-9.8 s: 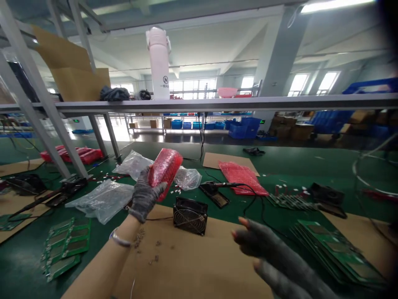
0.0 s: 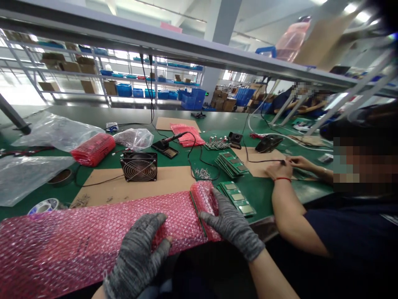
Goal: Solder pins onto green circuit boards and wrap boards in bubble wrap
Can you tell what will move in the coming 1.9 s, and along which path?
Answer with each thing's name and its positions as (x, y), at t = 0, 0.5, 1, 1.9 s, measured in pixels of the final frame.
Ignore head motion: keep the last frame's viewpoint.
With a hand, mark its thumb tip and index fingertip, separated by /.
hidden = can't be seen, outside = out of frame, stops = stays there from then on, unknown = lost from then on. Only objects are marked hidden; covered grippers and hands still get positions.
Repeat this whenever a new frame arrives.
long pink bubble wrap sheet: (112, 235) (112, 262) (107, 263) (111, 235)
right hand: (205, 210)/(211, 189) (187, 210)/(190, 189) (188, 208)/(193, 190) (165, 205)/(167, 187)

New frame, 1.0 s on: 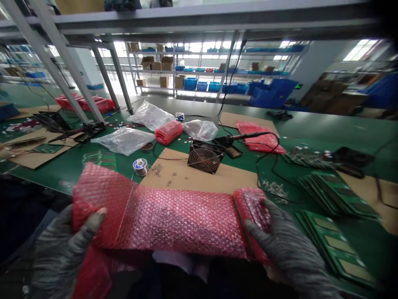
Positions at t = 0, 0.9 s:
long pink bubble wrap sheet: (174, 220) (175, 202)
left hand: (109, 213)/(104, 205) (129, 185)/(120, 178)
right hand: (254, 217)/(264, 202) (229, 201)/(231, 185)

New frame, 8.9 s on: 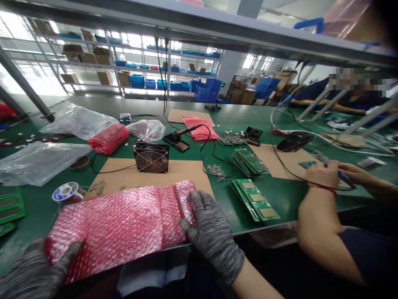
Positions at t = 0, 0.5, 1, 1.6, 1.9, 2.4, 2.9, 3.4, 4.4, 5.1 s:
long pink bubble wrap sheet: (124, 226) (119, 226) (92, 238) (93, 241) (98, 241) (101, 243) (108, 238) (108, 236) (104, 237) (113, 232)
green circuit board panel: hidden hidden (174, 213) (167, 220) (168, 220) (168, 220) (168, 220) (168, 220) (164, 221) (212, 200)
green circuit board panel: hidden hidden hidden hidden hidden (203, 208) (219, 206) (217, 209) (246, 198) (250, 192)
right hand: (186, 218)/(195, 193) (198, 202)/(196, 189) (184, 208)/(189, 191) (196, 204)/(193, 196) (190, 213)/(197, 193) (209, 202)/(204, 195) (226, 200)/(224, 201) (223, 204)/(218, 196) (233, 194)/(240, 184) (222, 193)/(217, 193)

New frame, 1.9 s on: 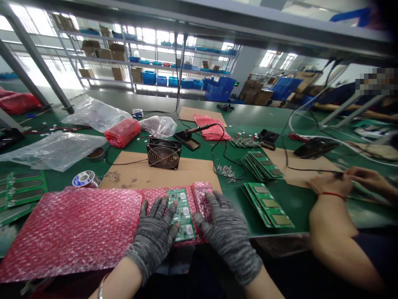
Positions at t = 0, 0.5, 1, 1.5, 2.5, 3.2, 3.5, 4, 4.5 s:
long pink bubble wrap sheet: (111, 228) (114, 230) (120, 226) (121, 225) (117, 225) (125, 221) (137, 215) (136, 223) (136, 217)
green circuit board panel: (181, 216) (181, 216) (181, 216) (181, 216) (175, 216) (225, 201) (279, 203) (283, 205) (283, 205)
green circuit board panel: hidden (214, 208) (230, 208) (229, 211) (261, 202) (267, 197) hidden hidden hidden
left hand: (173, 222)/(175, 205) (170, 224)/(173, 207) (167, 224)/(173, 206) (160, 224)/(168, 209) (157, 221)/(164, 209) (154, 219)/(160, 207) (162, 217)/(162, 200) (209, 240)/(212, 225) (174, 232)/(185, 228)
right hand: (200, 211)/(208, 193) (221, 203)/(215, 195) (238, 203)/(235, 204) (235, 206)/(230, 198) (247, 198)/(255, 187) (236, 196)/(230, 194) (275, 194)/(278, 192) (233, 214)/(233, 201) (246, 214)/(240, 204)

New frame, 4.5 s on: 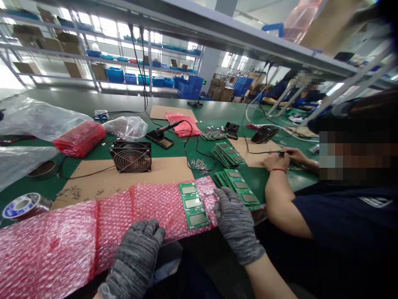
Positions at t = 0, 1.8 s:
long pink bubble wrap sheet: (103, 234) (130, 220)
left hand: (146, 239)/(159, 231) (136, 245)/(144, 224)
right hand: (215, 201)/(210, 193) (254, 183)/(246, 173)

